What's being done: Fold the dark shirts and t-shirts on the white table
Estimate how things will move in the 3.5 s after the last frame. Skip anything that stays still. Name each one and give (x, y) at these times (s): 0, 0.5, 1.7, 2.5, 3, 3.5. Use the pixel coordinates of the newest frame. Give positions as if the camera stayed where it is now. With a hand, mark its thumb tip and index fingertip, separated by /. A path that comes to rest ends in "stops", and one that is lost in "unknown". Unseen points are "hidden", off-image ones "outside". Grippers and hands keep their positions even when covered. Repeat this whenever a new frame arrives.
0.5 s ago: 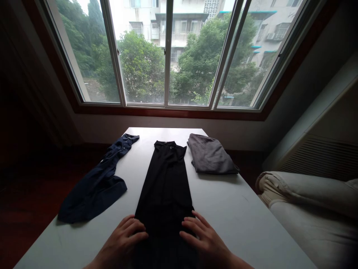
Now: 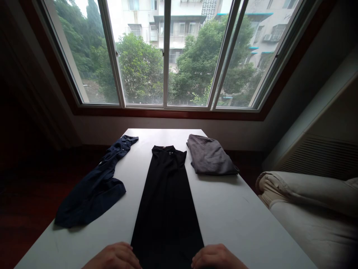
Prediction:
black t-shirt: (167, 205) (169, 205) (168, 180) stops
right hand: outside (205, 218)/(210, 230) (182, 154)/(183, 152) (183, 163)/(185, 161) (180, 169)/(179, 162) (181, 165)/(179, 157)

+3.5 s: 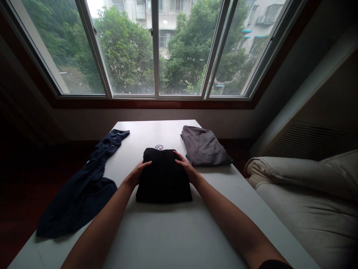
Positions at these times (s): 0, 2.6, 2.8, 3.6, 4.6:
black t-shirt: (163, 176) (203, 147) (201, 145) (201, 145) (206, 146)
left hand: (153, 162)/(155, 162) (194, 163)/(197, 159) (194, 164)/(197, 161) (193, 165)/(197, 162) (113, 169)/(109, 165)
right hand: (175, 160)/(174, 151) (201, 137)/(204, 128) unknown

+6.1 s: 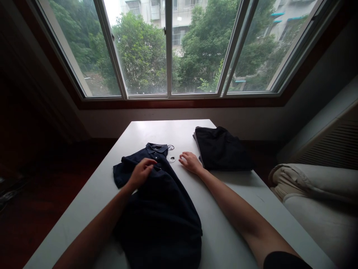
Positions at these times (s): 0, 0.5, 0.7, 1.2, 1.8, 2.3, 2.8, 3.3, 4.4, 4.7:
navy button-up shirt: (159, 203) (159, 202) (156, 203) (157, 205) (156, 201) (149, 196) (154, 195) (152, 195) (155, 187) (153, 187)
left hand: (151, 167)/(154, 165) (135, 166)/(135, 166) (143, 164)/(145, 164) (142, 168)/(141, 162) (129, 160)/(127, 156) (130, 144)/(126, 137) (152, 170)/(152, 161) (149, 182)/(150, 172) (148, 150)/(146, 146) (162, 157)/(166, 152)
right hand: (180, 160)/(179, 158) (158, 166)/(163, 155) (151, 169)/(158, 157) (156, 160)/(154, 159) (181, 152)/(182, 151) (186, 145)/(187, 141) (197, 145)/(192, 141) (180, 154)/(181, 154) (187, 146)/(187, 141) (181, 144)/(181, 144)

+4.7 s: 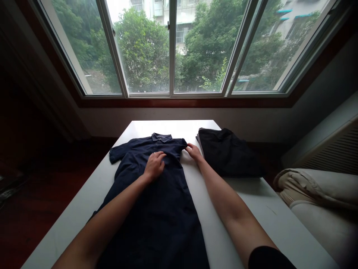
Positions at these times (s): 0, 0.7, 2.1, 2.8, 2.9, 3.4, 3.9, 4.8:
navy button-up shirt: (153, 196) (152, 196) (156, 204) stops
left hand: (163, 161)/(167, 155) (201, 238)/(200, 234) (117, 222)/(118, 216) (99, 223)/(104, 209) (102, 227)/(105, 209) (72, 249)/(75, 222) (84, 241)/(90, 234) (71, 250)/(74, 246)
right hand: (184, 146)/(184, 146) (198, 141)/(195, 141) (178, 154)/(180, 147) (180, 153)/(182, 150) (181, 153)/(182, 152) stops

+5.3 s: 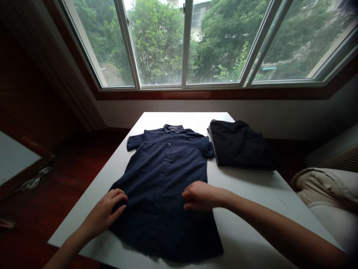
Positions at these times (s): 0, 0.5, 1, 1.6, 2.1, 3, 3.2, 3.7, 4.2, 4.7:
left hand: (126, 207)/(128, 205) (133, 238)/(134, 243) (159, 196)/(162, 198) (190, 170)/(192, 163) (193, 167)/(192, 157) (179, 155)/(179, 149) (181, 157)/(181, 150) (186, 164)/(189, 157) (188, 165)/(190, 157) (189, 166)/(191, 157)
right hand: (187, 208)/(191, 204) (212, 258)/(216, 261) (212, 147)/(212, 147) (207, 142)/(207, 141) unknown

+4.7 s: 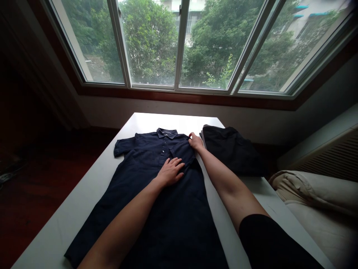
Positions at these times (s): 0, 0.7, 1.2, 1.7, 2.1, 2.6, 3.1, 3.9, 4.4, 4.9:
left hand: (184, 174)/(186, 165) (185, 174)/(187, 165) (161, 152)/(163, 151) (125, 147)/(121, 146) (120, 141)/(117, 142) (151, 153)/(149, 152) (151, 144)/(146, 138) (155, 143)/(151, 137) (143, 148)/(147, 144) (143, 154)/(144, 146)
right hand: (190, 140)/(190, 137) (192, 147)/(188, 147) (188, 153)/(186, 146) (174, 152)/(178, 143) (174, 154)/(177, 145) (175, 154)/(178, 145) (176, 153)/(178, 145) (177, 154)/(177, 149) (177, 154)/(179, 147) (181, 157)/(182, 152)

